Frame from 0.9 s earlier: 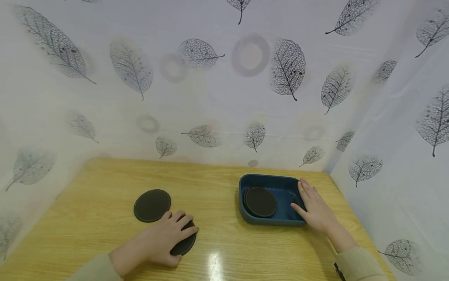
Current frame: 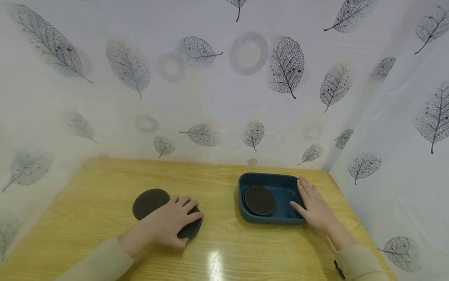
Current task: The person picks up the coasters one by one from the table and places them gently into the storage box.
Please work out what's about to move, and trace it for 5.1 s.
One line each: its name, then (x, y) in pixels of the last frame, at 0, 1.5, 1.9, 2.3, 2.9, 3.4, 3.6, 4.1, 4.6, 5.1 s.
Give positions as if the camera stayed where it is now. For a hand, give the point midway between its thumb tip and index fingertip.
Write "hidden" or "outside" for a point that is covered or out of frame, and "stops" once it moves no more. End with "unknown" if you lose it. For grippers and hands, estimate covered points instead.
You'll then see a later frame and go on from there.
round black coaster: (187, 222) (236, 194) (249, 193) (259, 196) (262, 197) (261, 199) stops
left hand: (196, 227) (245, 200) (258, 200) (269, 202) (275, 202) (272, 201) (270, 200) (261, 201) (244, 199) (224, 196)

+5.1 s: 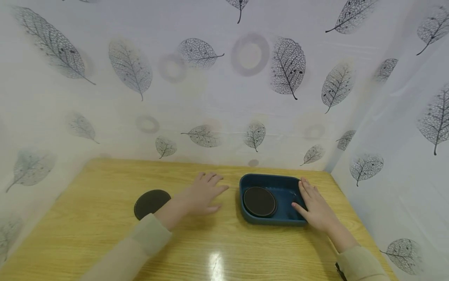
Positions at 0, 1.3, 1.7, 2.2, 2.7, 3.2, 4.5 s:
round black coaster: (152, 205) (152, 205) (152, 205) (154, 206) (155, 205) (157, 201) (204, 190)
left hand: (225, 197) (178, 199) (170, 205) (168, 206) (168, 206) (170, 204) (214, 192)

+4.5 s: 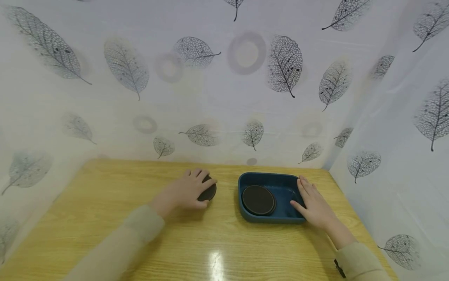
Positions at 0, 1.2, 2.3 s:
round black coaster: (202, 189) (248, 192) (262, 196)
left hand: (212, 191) (258, 197) (275, 200)

